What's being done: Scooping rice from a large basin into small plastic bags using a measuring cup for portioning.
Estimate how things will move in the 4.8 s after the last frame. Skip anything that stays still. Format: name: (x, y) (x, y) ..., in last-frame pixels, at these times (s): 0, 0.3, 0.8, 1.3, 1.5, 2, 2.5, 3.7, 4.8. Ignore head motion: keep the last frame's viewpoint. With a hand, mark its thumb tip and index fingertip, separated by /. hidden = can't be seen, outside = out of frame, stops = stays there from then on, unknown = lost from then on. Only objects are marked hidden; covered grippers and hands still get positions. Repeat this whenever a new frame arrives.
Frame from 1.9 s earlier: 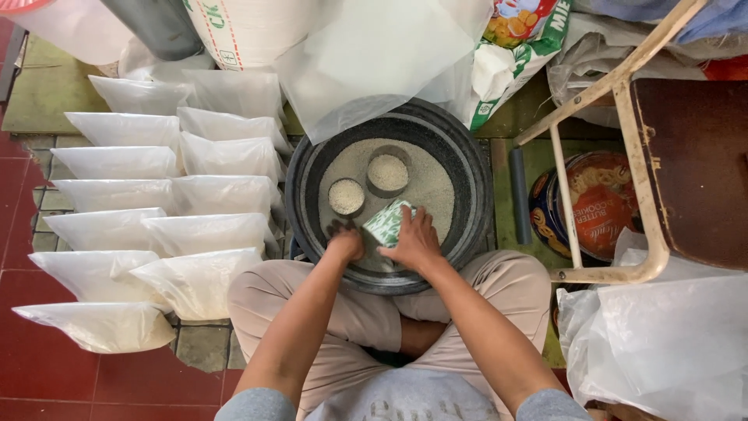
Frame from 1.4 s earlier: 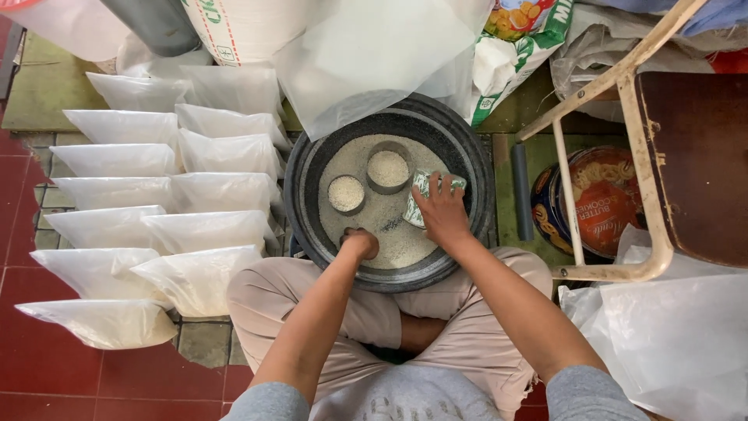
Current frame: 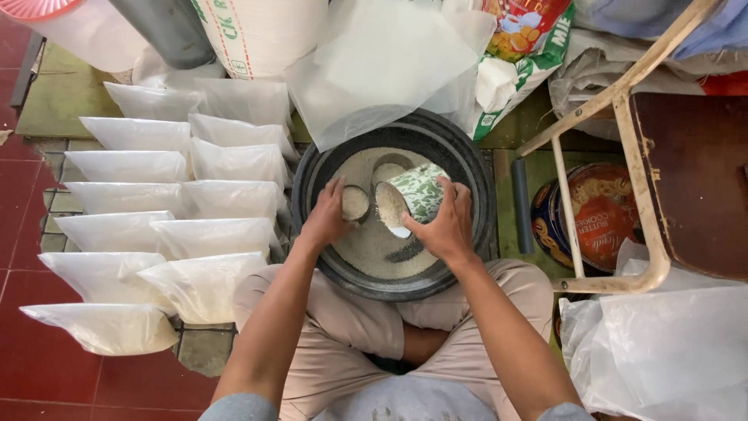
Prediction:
green and white patterned mug: (411, 195) (383, 174) (362, 163) (356, 155) (354, 154) (370, 147) (444, 148) (487, 172) (492, 172)
gray plastic pipe: (522, 207) (522, 207) (522, 207) (522, 207) (522, 207) (522, 207) (522, 207) (522, 207) (538, 185)
left hand: (354, 226)/(343, 178) (354, 228)/(337, 189) (355, 227)/(340, 190) (354, 228)/(341, 191) (354, 228)/(341, 191) (351, 230)/(338, 187) (358, 234)/(335, 185) (355, 229)/(331, 178) (352, 229)/(328, 180)
right hand: (405, 212)/(438, 175) (373, 206)/(400, 156) (357, 198)/(375, 146) (355, 190)/(371, 137) (355, 191)/(368, 138) (363, 187)/(392, 133) (472, 146)/(471, 151) (496, 179)/(502, 184) (520, 216)/(534, 222)

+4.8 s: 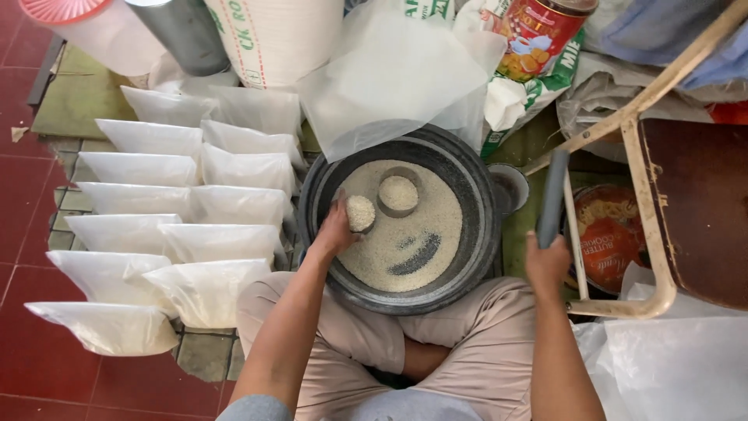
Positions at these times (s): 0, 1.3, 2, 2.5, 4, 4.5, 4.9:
gray plastic pipe: (550, 201) (373, 206) (360, 210) (360, 209) (353, 213) (349, 217) (356, 212)
left hand: (362, 239)/(341, 189) (326, 185)/(334, 198) stops
right hand: (532, 232)/(546, 238) (383, 239)/(389, 214) (373, 245)/(377, 219) (373, 244)/(377, 217) (369, 247)/(371, 220) (366, 249)/(366, 223) (370, 245)/(372, 219)

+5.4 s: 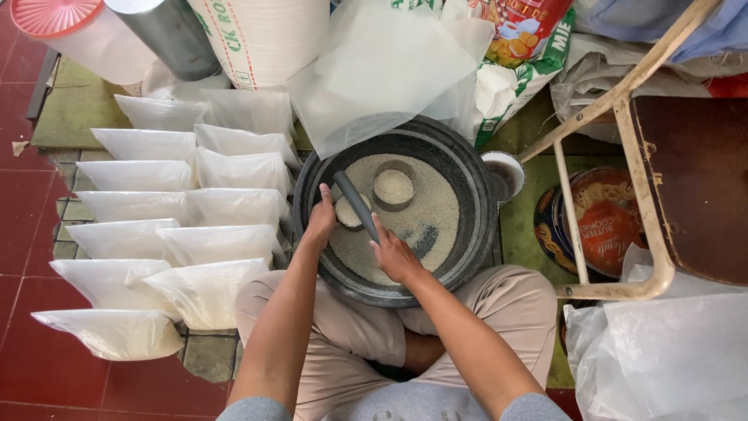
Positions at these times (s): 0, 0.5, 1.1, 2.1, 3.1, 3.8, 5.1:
small gray measuring cup: (352, 212) (357, 210) (365, 210) (362, 210) (431, 216) (449, 182) (440, 172)
gray plastic pipe: (358, 208) (488, 173) (515, 187) (524, 194) stops
left hand: (322, 182)/(333, 199) (326, 182)/(335, 196) (365, 205)/(343, 188) (370, 231)/(353, 183) (431, 247)/(428, 169) (348, 224)/(340, 209) (350, 228)/(340, 215)
right hand: (375, 241)/(376, 215) (486, 221)/(502, 190) (520, 205)/(533, 191) (450, 241)/(455, 228) (411, 234)/(438, 188) (434, 200)/(465, 160) (445, 188)/(452, 147)

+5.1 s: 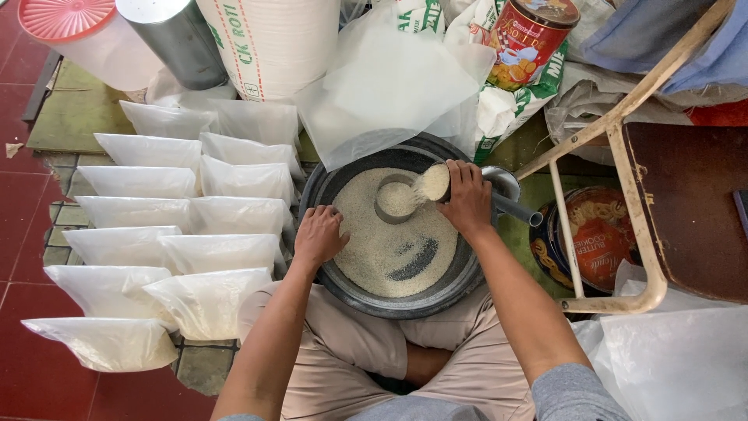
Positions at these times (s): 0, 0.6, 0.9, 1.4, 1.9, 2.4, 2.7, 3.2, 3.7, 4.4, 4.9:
small gray measuring cup: (436, 184) (423, 186) (413, 186) (418, 184) (425, 186) (407, 186) (416, 189) (425, 187) (414, 188) (415, 188) (422, 186)
right hand: (440, 199)/(448, 160) (428, 201)/(429, 163) (420, 197)/(418, 160) (429, 192)/(421, 157) (436, 193)/(424, 160) (418, 190)/(404, 161) (427, 191)/(411, 165) (438, 191)/(418, 166) (424, 191)/(403, 168) (425, 195)/(404, 172) (432, 187)/(412, 163)

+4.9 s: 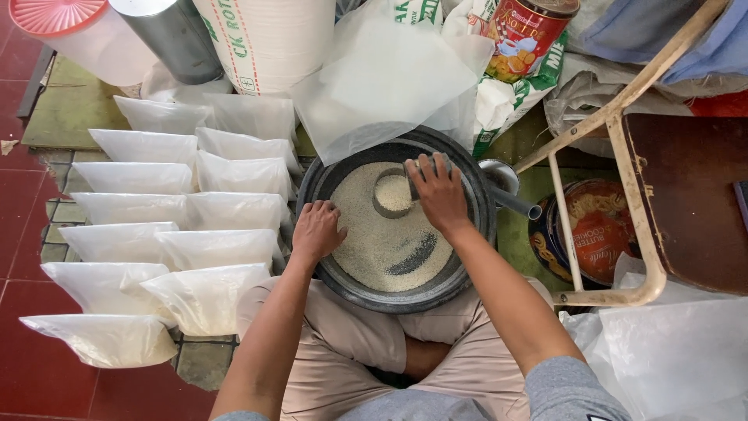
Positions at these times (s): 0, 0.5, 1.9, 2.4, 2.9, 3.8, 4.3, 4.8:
small gray measuring cup: (421, 181) (432, 168) (426, 160) (438, 171) (415, 231) (352, 245) (418, 204) (412, 185)
left hand: (345, 230)/(334, 218) (346, 229)/(335, 218) (346, 227)/(335, 215) (344, 227)/(333, 215) (343, 228)/(332, 217) (331, 215)/(334, 214) stops
right hand: (431, 183)/(411, 159) (442, 168)/(421, 143) (434, 168)/(413, 141) (443, 175)/(426, 148) (423, 246)/(408, 218) (357, 267)/(349, 225) (419, 224)/(414, 184) (420, 191)/(402, 161)

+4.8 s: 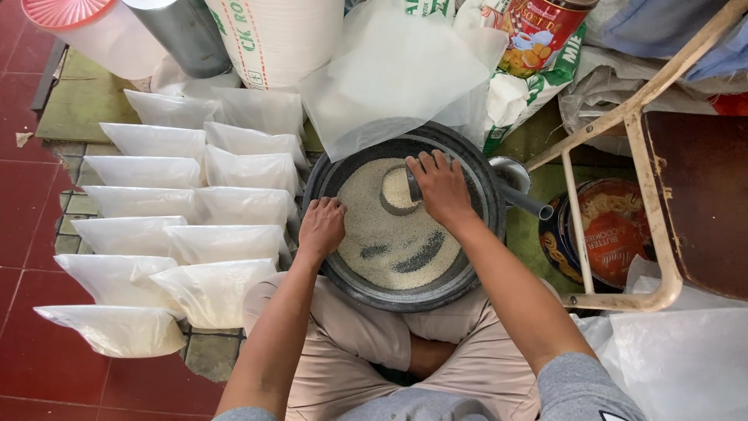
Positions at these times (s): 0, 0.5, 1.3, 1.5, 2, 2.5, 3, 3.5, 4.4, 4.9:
small gray measuring cup: (421, 181) (425, 168) (429, 159) (425, 149) (448, 138) (442, 204) (413, 230) (356, 247) (441, 191) (441, 156)
right hand: (429, 187)/(411, 156) (433, 171)/(413, 144) (440, 162)/(419, 137) (436, 154)/(414, 129) (456, 150)/(436, 118) (448, 215)/(434, 186) (408, 252)/(413, 215) (365, 261)/(355, 228) (445, 209)/(441, 170) (447, 175)/(439, 132)

